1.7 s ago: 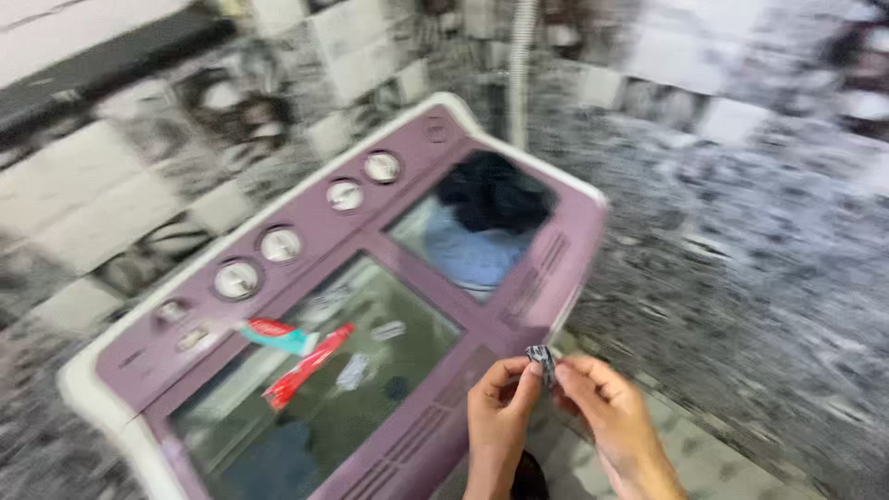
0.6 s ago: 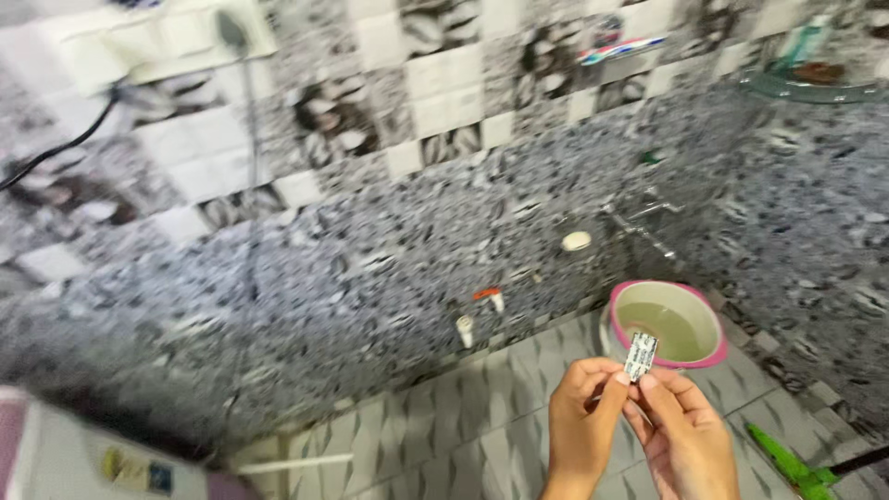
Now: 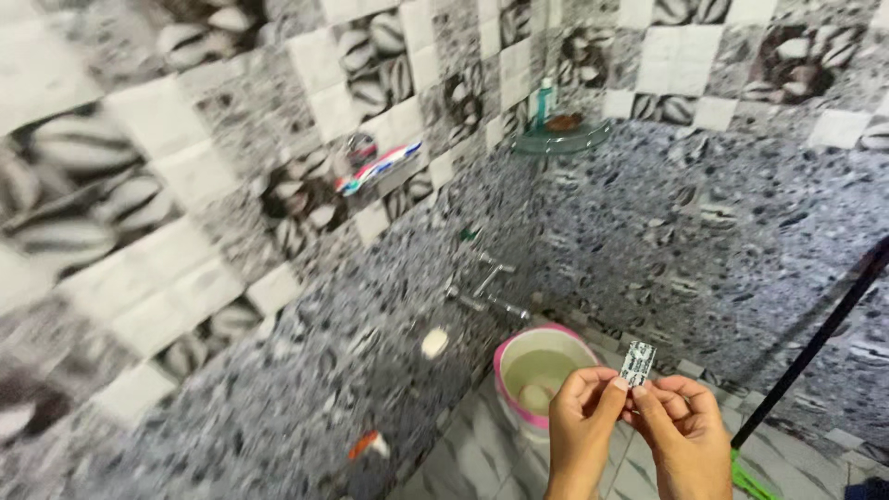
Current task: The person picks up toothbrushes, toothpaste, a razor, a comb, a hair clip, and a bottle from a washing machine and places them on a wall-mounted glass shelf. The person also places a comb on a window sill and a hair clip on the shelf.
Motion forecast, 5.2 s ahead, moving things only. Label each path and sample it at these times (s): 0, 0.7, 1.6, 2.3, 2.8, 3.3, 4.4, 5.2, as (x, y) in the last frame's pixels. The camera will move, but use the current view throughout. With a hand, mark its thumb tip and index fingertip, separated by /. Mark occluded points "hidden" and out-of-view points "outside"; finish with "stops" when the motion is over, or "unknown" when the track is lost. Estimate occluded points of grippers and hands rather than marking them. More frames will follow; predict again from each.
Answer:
razor blade in printed wrapper: (638, 364) (605, 167) outside outside outside outside outside hidden
left hand: (618, 382)/(618, 377) (594, 207)/(598, 208) (596, 36)/(601, 32) (603, 8)/(607, 4) (601, 18)/(605, 16) (599, 23)/(603, 19) (602, 16)/(606, 10) (559, 65)/(558, 55)
right hand: (649, 395)/(661, 383) (606, 224)/(617, 212) outside outside outside outside outside (562, 66)/(557, 53)

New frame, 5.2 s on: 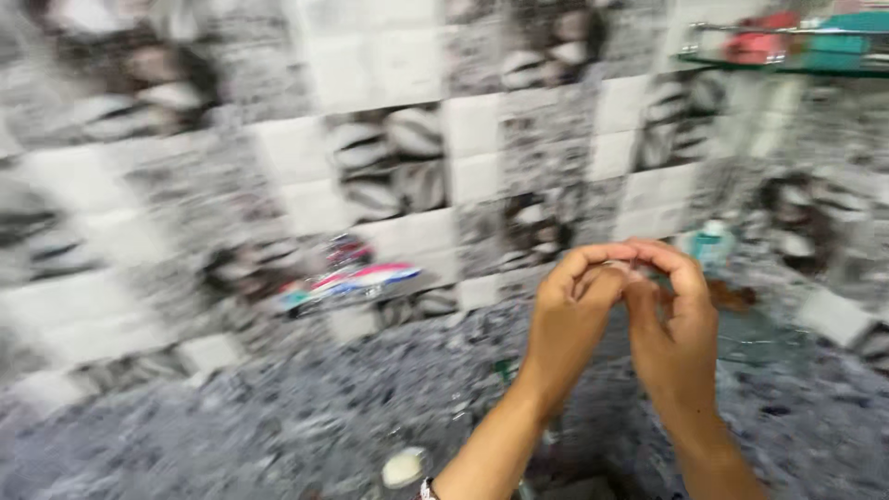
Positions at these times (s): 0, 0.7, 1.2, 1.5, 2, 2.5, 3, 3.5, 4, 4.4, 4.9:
left hand: (618, 274)/(631, 255) outside unknown
right hand: (634, 275)/(636, 248) outside outside unknown

